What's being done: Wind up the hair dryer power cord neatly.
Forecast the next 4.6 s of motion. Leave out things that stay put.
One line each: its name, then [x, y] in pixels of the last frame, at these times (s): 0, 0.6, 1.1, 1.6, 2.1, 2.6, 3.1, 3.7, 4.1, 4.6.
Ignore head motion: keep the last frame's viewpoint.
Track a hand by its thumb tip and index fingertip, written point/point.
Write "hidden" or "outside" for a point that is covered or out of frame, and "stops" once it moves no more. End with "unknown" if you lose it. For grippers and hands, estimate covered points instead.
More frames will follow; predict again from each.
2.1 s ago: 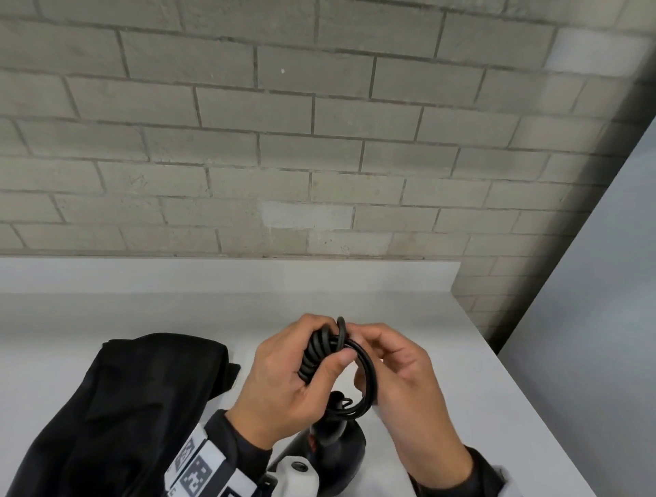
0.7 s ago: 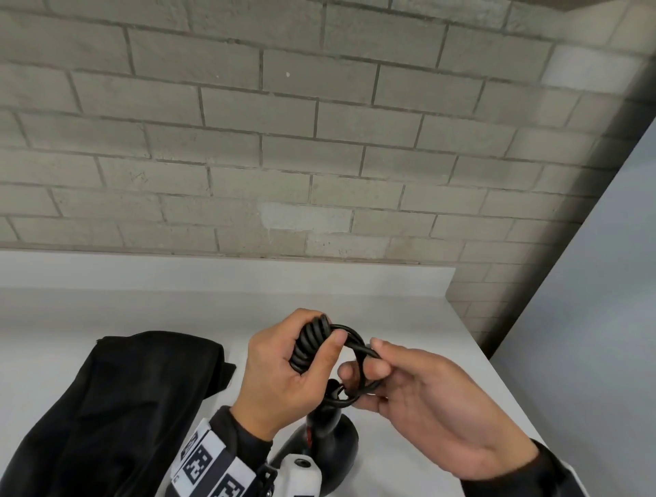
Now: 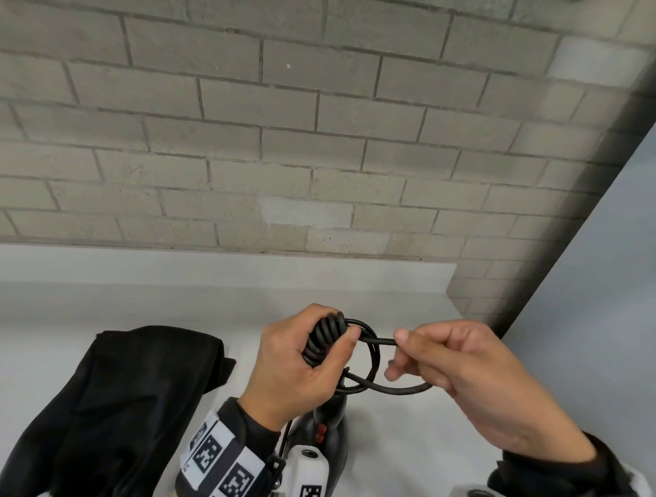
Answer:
black power cord: [340, 350] [331, 340] [315, 331] [323, 338] [329, 360] [332, 364] [329, 371] [324, 358] [330, 357] [342, 357]
black hair dryer: [324, 437] [321, 428] [317, 422] [319, 428] [322, 442] [320, 443] [315, 447] [312, 440] [313, 440] [321, 446]
left hand: [353, 326]/[342, 328] [334, 316]/[329, 315] [314, 309]/[315, 308] [327, 317]/[326, 303] [348, 349]/[343, 321] [348, 342]/[345, 332] [348, 348]/[344, 336] [334, 333]/[332, 326] [345, 337]/[352, 304] [355, 355]/[354, 298]
right hand: [394, 337]/[399, 371] [418, 406]/[416, 408] [470, 386]/[483, 413] [401, 405]/[406, 394] [381, 305]/[374, 318] [362, 306]/[348, 312] [353, 325]/[335, 334] [328, 383]/[335, 392] [337, 371]/[335, 385] [357, 348]/[347, 383]

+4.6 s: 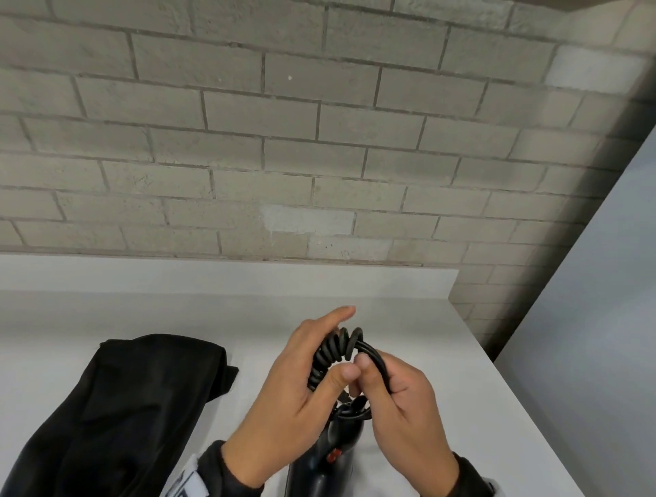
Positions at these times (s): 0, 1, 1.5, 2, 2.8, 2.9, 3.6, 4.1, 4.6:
black power cord: [346, 367] [348, 375] [324, 352] [326, 349] [342, 350] [342, 351] [321, 338] [325, 339] [337, 358]
black hair dryer: [326, 457] [346, 463] [328, 451] [326, 448] [325, 441] [324, 438] [318, 432] [321, 433] [330, 445]
left hand: [360, 365]/[358, 308] [374, 376]/[365, 347] [344, 344]/[331, 331] [343, 325]/[341, 331] [356, 325]/[347, 339] [358, 326]/[349, 339] [334, 316]/[325, 328] [336, 316]/[328, 327] [355, 334]/[347, 345]
right hand: [361, 358]/[352, 393] [361, 366]/[345, 393] [347, 364]/[346, 354] [340, 350]/[347, 391] [386, 347]/[389, 374] [393, 353]/[396, 377] [439, 423]/[460, 435] [498, 376]/[484, 415] [401, 337]/[395, 344]

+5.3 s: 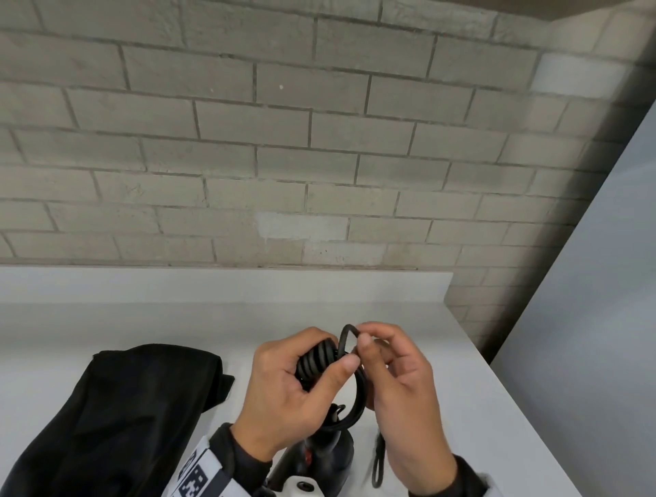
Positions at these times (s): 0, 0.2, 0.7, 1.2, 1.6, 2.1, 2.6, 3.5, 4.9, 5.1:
black power cord: [332, 375] [324, 371] [324, 368] [314, 353] [320, 357] [331, 367] [325, 363] [327, 363] [313, 362] [317, 362]
black hair dryer: [322, 457] [320, 459] [313, 457] [312, 449] [312, 447] [315, 454] [311, 447] [314, 445] [310, 448] [308, 453]
left hand: [354, 352]/[342, 361] [345, 348]/[339, 359] [342, 345]/[342, 369] [334, 335]/[329, 348] [337, 334]/[330, 346] [349, 343]/[337, 356] [341, 337]/[330, 350] [351, 344]/[343, 311] [333, 342]/[333, 351] [333, 342]/[327, 364]
right hand: [361, 337]/[353, 337] [344, 392]/[337, 366] [333, 390]/[338, 383] [324, 369]/[313, 382] [347, 369]/[345, 388] [367, 370]/[373, 398] [413, 457]/[398, 452] [376, 391]/[372, 389] [331, 382]/[324, 370] [327, 385]/[348, 366]

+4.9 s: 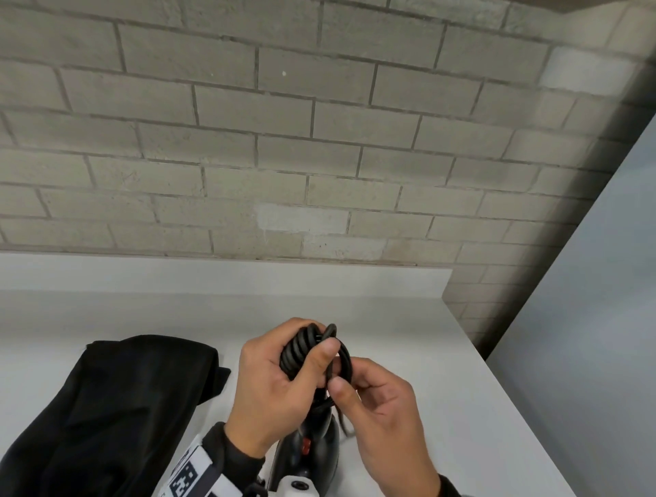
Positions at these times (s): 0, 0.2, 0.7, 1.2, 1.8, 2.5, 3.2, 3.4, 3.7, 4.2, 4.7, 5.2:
black power cord: [314, 359] [318, 359] [321, 354] [325, 359] [334, 362] [328, 351] [358, 364] [348, 356] [333, 349] [333, 354] [343, 374] [318, 356]
black hair dryer: [310, 447] [308, 452] [311, 458] [311, 449] [310, 448] [316, 437] [326, 449] [320, 443] [314, 441] [315, 445] [318, 455] [312, 446]
left hand: [335, 339]/[334, 347] [335, 338]/[327, 361] [343, 343]/[343, 340] [344, 339]/[339, 342] [353, 344]/[353, 310] [343, 335]/[340, 332] [373, 340]/[366, 346] [360, 332]/[353, 337] [346, 326]/[336, 331] [356, 338]/[345, 337] [366, 364]/[363, 346] [333, 339]/[330, 324]
right hand: [332, 379]/[324, 366] [328, 382]/[349, 364] [331, 374]/[325, 363] [365, 365]/[368, 397] [379, 376]/[378, 405] [416, 443]/[407, 438] [465, 336]/[437, 337] [463, 336]/[425, 338] [465, 383]/[434, 393] [390, 363]/[387, 371] [366, 322]/[359, 324] [332, 374]/[335, 358]

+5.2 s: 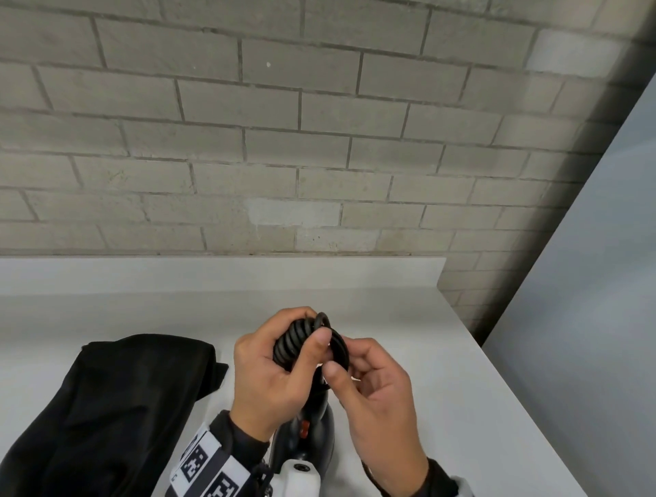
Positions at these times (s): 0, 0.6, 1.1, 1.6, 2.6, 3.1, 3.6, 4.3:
black power cord: [310, 346] [312, 346] [317, 342] [320, 346] [321, 346] [316, 350] [321, 363] [320, 355]
left hand: [323, 329]/[321, 315] [330, 330]/[336, 332] [339, 327]/[336, 323] [340, 327]/[336, 325] [341, 324]/[337, 319] [339, 333]/[335, 329] [349, 368]/[335, 355] [334, 352]/[333, 343]
right hand: [324, 364]/[327, 348] [331, 361]/[329, 349] [335, 348]/[327, 373] [361, 359]/[343, 384] [420, 351]/[398, 358] [387, 370]/[387, 383] [362, 310]/[351, 329] [374, 333]/[367, 343]

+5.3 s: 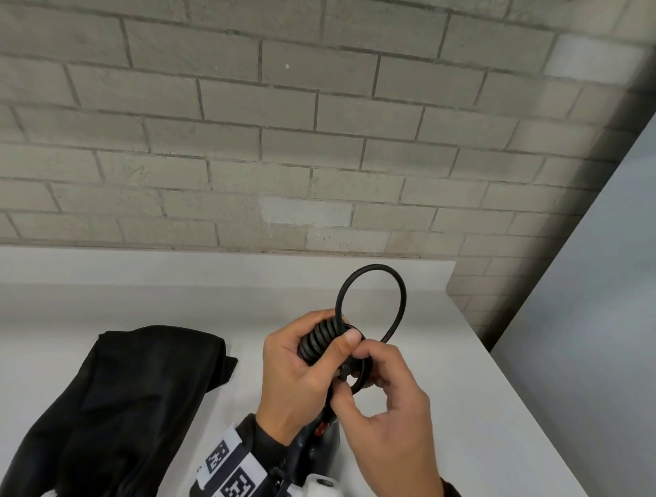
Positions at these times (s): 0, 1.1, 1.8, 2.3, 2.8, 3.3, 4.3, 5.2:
black hair dryer: [314, 443] [315, 427] [316, 431] [316, 432] [317, 431] [315, 435] [319, 443] [311, 431]
left hand: [355, 334]/[355, 333] [358, 332]/[345, 328] [377, 368]/[363, 309] [362, 360]/[350, 322] [361, 348]/[348, 321] [356, 347]/[343, 343] [365, 342]/[355, 323] [367, 360]/[358, 321]
right hand: [337, 389]/[343, 359] [543, 381]/[499, 338] [518, 214]/[490, 220] [405, 307]/[399, 291] [364, 335]/[344, 337] [360, 352]/[341, 354] [343, 398]/[355, 366] [456, 258]/[439, 269]

